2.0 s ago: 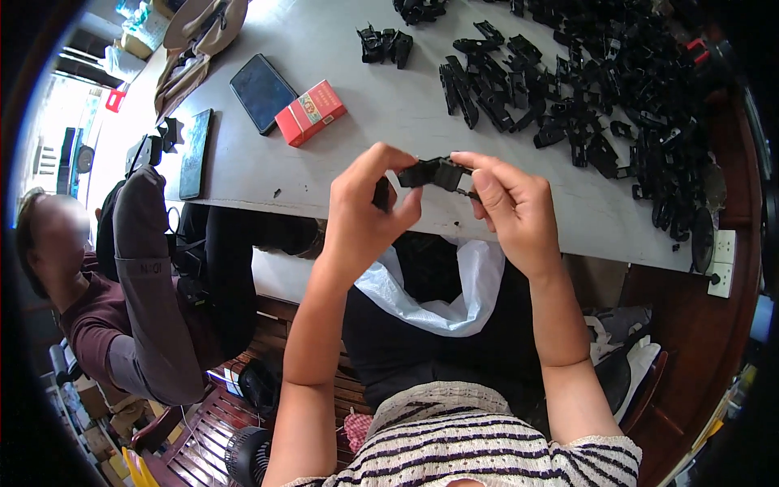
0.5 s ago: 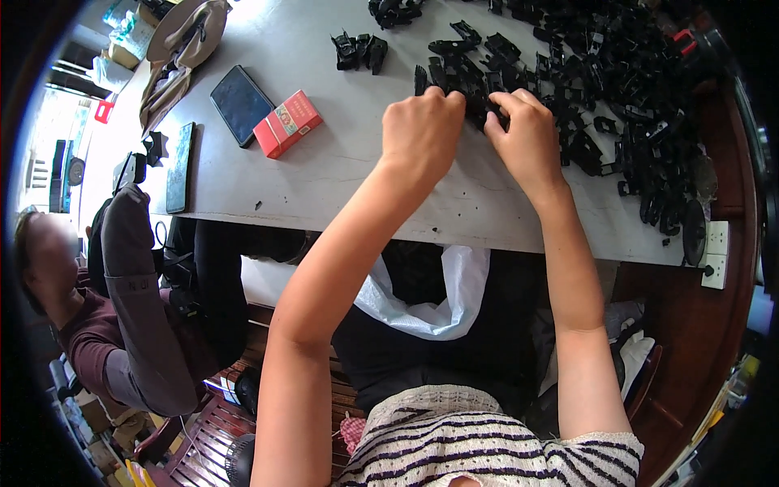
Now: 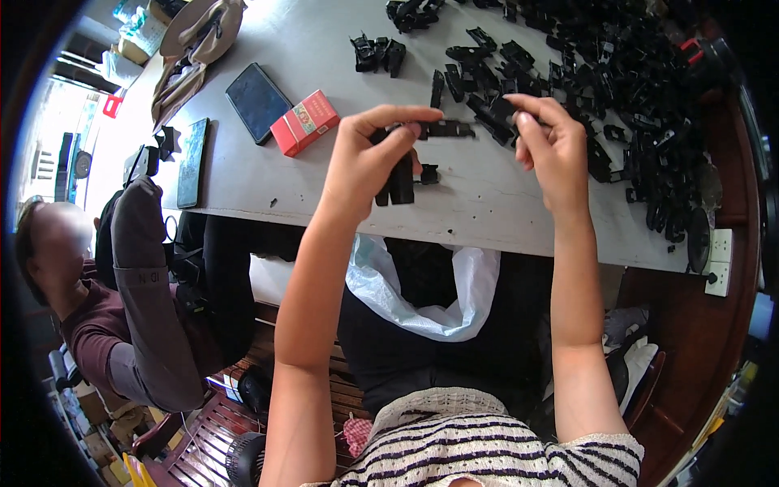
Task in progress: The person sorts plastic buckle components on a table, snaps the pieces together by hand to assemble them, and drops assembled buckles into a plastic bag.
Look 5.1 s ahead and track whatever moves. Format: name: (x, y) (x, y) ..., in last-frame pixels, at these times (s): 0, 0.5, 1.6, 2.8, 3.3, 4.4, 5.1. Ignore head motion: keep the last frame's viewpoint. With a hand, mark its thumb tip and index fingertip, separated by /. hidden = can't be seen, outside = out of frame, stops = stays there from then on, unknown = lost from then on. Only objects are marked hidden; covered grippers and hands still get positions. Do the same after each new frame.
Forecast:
black plastic buckle: (400, 180) (429, 232) (426, 249) (412, 271) (346, 305) (421, 154) (415, 264)
black buckle lever: (444, 129) (416, 175) (412, 193) (401, 217) (352, 281) hidden hidden
black buckle frame: (505, 110) (465, 166) (467, 176) (454, 212) (361, 295) hidden hidden
black buckle frame: (425, 174) (425, 174) (425, 174) (425, 174) (425, 174) (501, 179) (485, 204)
black buckle lever: (437, 89) (437, 89) (437, 89) (437, 89) (437, 89) hidden (386, 197)
left hand: (421, 130)/(437, 114) (431, 168)/(432, 150) (442, 196)/(432, 172) (425, 220)/(425, 195) (333, 258)/(349, 255) (434, 117)/(433, 105) (420, 200)/(397, 166)
right hand: (520, 119)/(508, 103) (484, 167)/(469, 150) (490, 179)/(478, 160) (463, 225)/(487, 228) (451, 175)/(456, 171) (495, 190)/(501, 173) (473, 225)/(479, 198)

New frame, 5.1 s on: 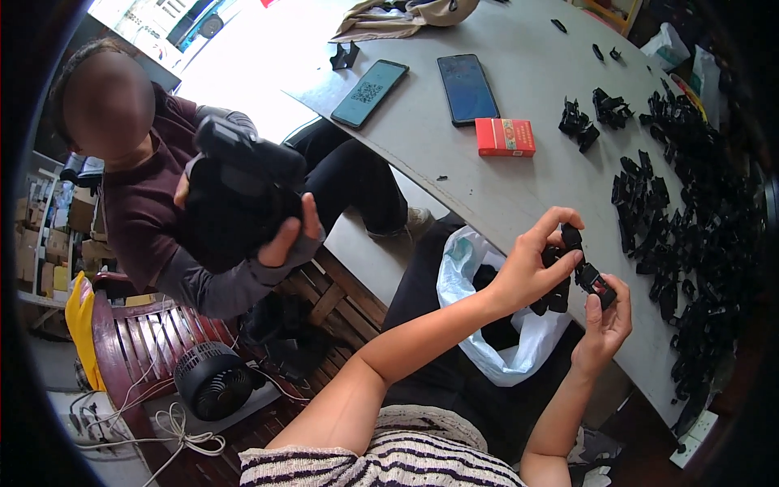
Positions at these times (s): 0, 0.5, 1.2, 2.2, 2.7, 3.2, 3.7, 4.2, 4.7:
black buckle lever: (571, 240) (570, 260) (562, 277) hidden hidden hidden hidden hidden hidden
black buckle frame: hidden hidden hidden hidden hidden (620, 248) (618, 272) (641, 277) (650, 271)
black buckle lever: hidden hidden hidden hidden hidden hidden hidden (619, 155) (625, 245)
left hand: (578, 256)/(578, 223) (582, 277)/(578, 251) (584, 289)/(578, 260) (524, 326)/(532, 309) (517, 335)/(528, 327) (614, 167)/(611, 150) (591, 151)/(599, 126) (626, 166)/(631, 157) (620, 232)/(628, 230)
right hand: (591, 295)/(603, 279) (592, 296)/(602, 278) (591, 299)/(604, 279) (413, 256)/(414, 176) (658, 252)/(659, 241) (621, 259)/(629, 259) (612, 279)/(616, 285) (633, 283)/(646, 266) (632, 273)/(649, 254)

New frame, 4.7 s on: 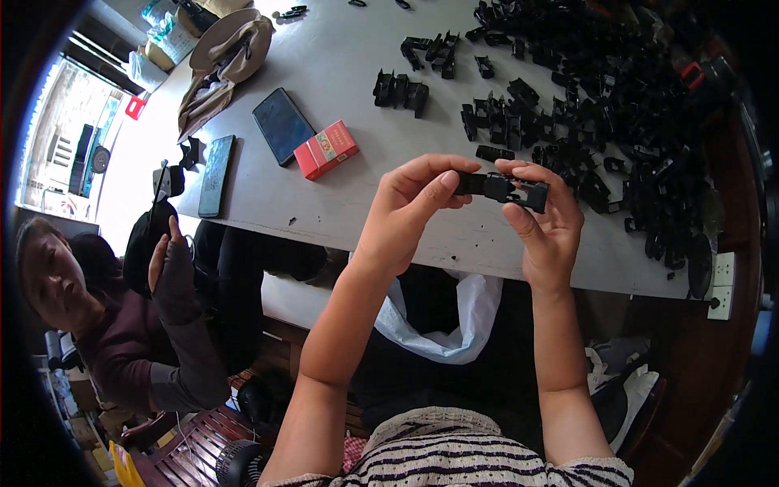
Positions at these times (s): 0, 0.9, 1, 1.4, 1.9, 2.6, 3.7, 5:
black buckle lever: (475, 184) (392, 125) hidden hidden hidden hidden hidden hidden
black buckle frame: (494, 153) (484, 155) (490, 168) (495, 182) (533, 192) (503, 230) (432, 296) hidden
black buckle lever: hidden hidden hidden hidden (447, 127) (433, 252) (393, 291) hidden
left hand: (456, 177)/(474, 165) (409, 113)/(400, 102) (402, 82)/(390, 68) (413, 55)/(403, 48) (447, 140)/(443, 112) (445, 270)/(431, 238) (410, 299)/(406, 261) (435, 50)/(421, 40)
right hand: (499, 209)/(514, 175) (491, 162)/(493, 158) (502, 172)/(503, 173) (500, 191)/(502, 180) (534, 185)/(538, 163) (506, 222)/(512, 202) (436, 305)/(448, 279) (453, 151)/(450, 125)

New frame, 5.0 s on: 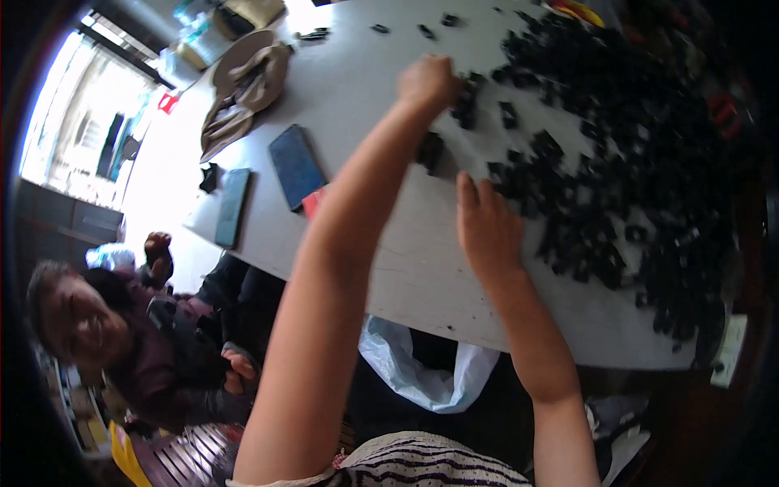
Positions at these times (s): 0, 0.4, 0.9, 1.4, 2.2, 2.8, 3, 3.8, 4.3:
black buckle frame: hidden (497, 183) (510, 177) (500, 168) (443, 237) (358, 291) (314, 333) hidden hidden
black buckle lever: hidden hidden hidden (434, 243) (412, 238) (328, 283) (288, 324) hidden hidden
left hand: (463, 86)/(448, 72) (485, 131)/(480, 121) (481, 143)/(479, 134) (433, 236)/(434, 231) (423, 241)/(423, 228) (340, 285)/(346, 265) (298, 324)/(302, 303) (425, 351)/(435, 339) (422, 131)/(416, 125)
right hand: (471, 205)/(470, 178) (482, 197)/(474, 167) (509, 189)/(506, 162) (500, 183)/(498, 165) (437, 244)/(431, 224) (434, 253)/(434, 240) (386, 300)/(383, 284) (444, 214)/(432, 203) (471, 226)/(454, 209)

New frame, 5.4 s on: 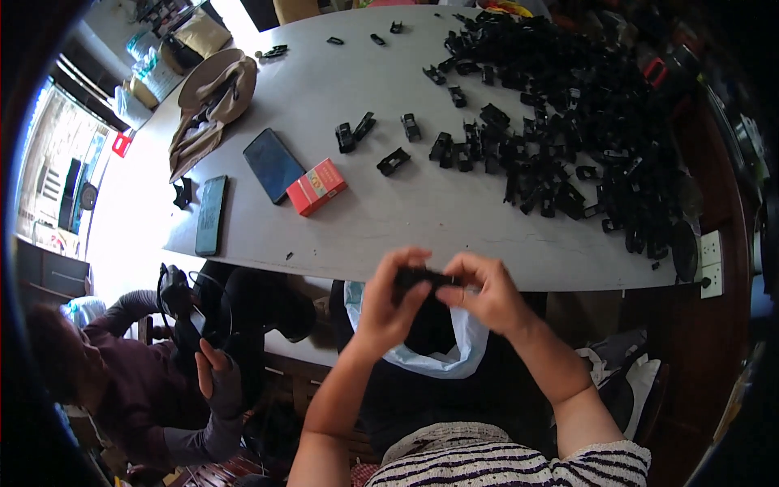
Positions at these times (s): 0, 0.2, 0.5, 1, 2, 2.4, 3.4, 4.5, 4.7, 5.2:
black buckle frame: hidden hidden hidden hidden hidden hidden (463, 220) (492, 209) (445, 228) (443, 283)
black buckle lever: hidden hidden hidden hidden hidden hidden hidden (405, 217) (417, 226) (415, 277)
left hand: (425, 285)/(420, 253) (423, 323)/(428, 299) (412, 246)/(412, 215) (485, 189)/(477, 144) (492, 245)/(506, 222) (442, 271)/(448, 257) (419, 181)/(410, 168) (389, 207)/(391, 199) (402, 217)/(401, 208) (421, 279)/(420, 258)
right hand: (437, 297)/(441, 282) (445, 321)/(451, 300) (491, 186)/(498, 158) (530, 59)/(540, 52) (435, 130)/(438, 105) (397, 192)/(389, 158) (460, 240)/(458, 230) (486, 217)/(490, 201) (454, 239)/(450, 220) (443, 295)/(451, 285)

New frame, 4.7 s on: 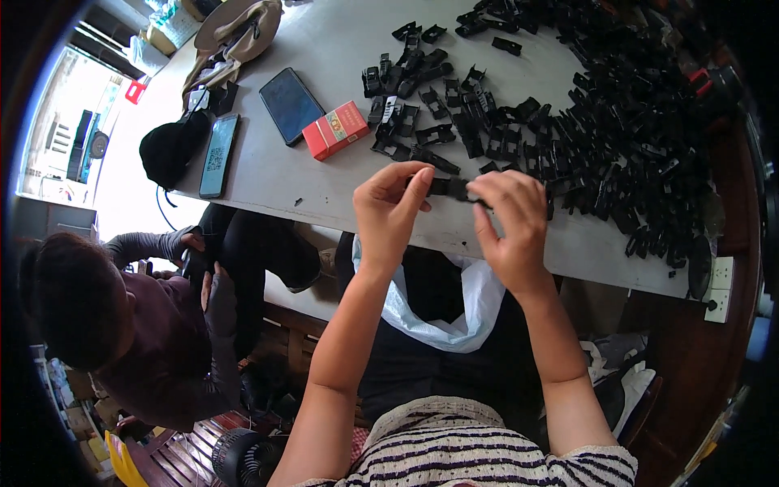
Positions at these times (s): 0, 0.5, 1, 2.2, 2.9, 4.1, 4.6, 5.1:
black buckle frame: (475, 192) (464, 252) hidden hidden hidden hidden hidden hidden
black buckle lever: (443, 186) (434, 242) hidden hidden hidden hidden hidden hidden
black buckle frame: (497, 179) (497, 179) (499, 177) (457, 256) hidden hidden hidden hidden
black buckle lever: (436, 161) (436, 161) (444, 164) (419, 251) hidden hidden hidden hidden
black buckle frame: hidden hidden hidden hidden hidden (496, 186) (480, 178) (450, 277)
black buckle lever: hidden hidden hidden hidden hidden hidden (431, 169) (417, 268)
left hand: (429, 174)/(428, 164) (442, 244)/(443, 222) (425, 160)/(427, 142) (442, 261)/(441, 232) (370, 224)/(377, 213) (401, 95)/(389, 81) (430, 190)/(431, 159) (426, 278)/(425, 249)
right hand: (482, 206)/(482, 184) (463, 265)/(471, 255) (491, 179)/(504, 166) (460, 265)/(463, 245) (406, 230)/(409, 228) (493, 194)/(491, 177) (480, 188)/(476, 159) (448, 285)/(460, 270)

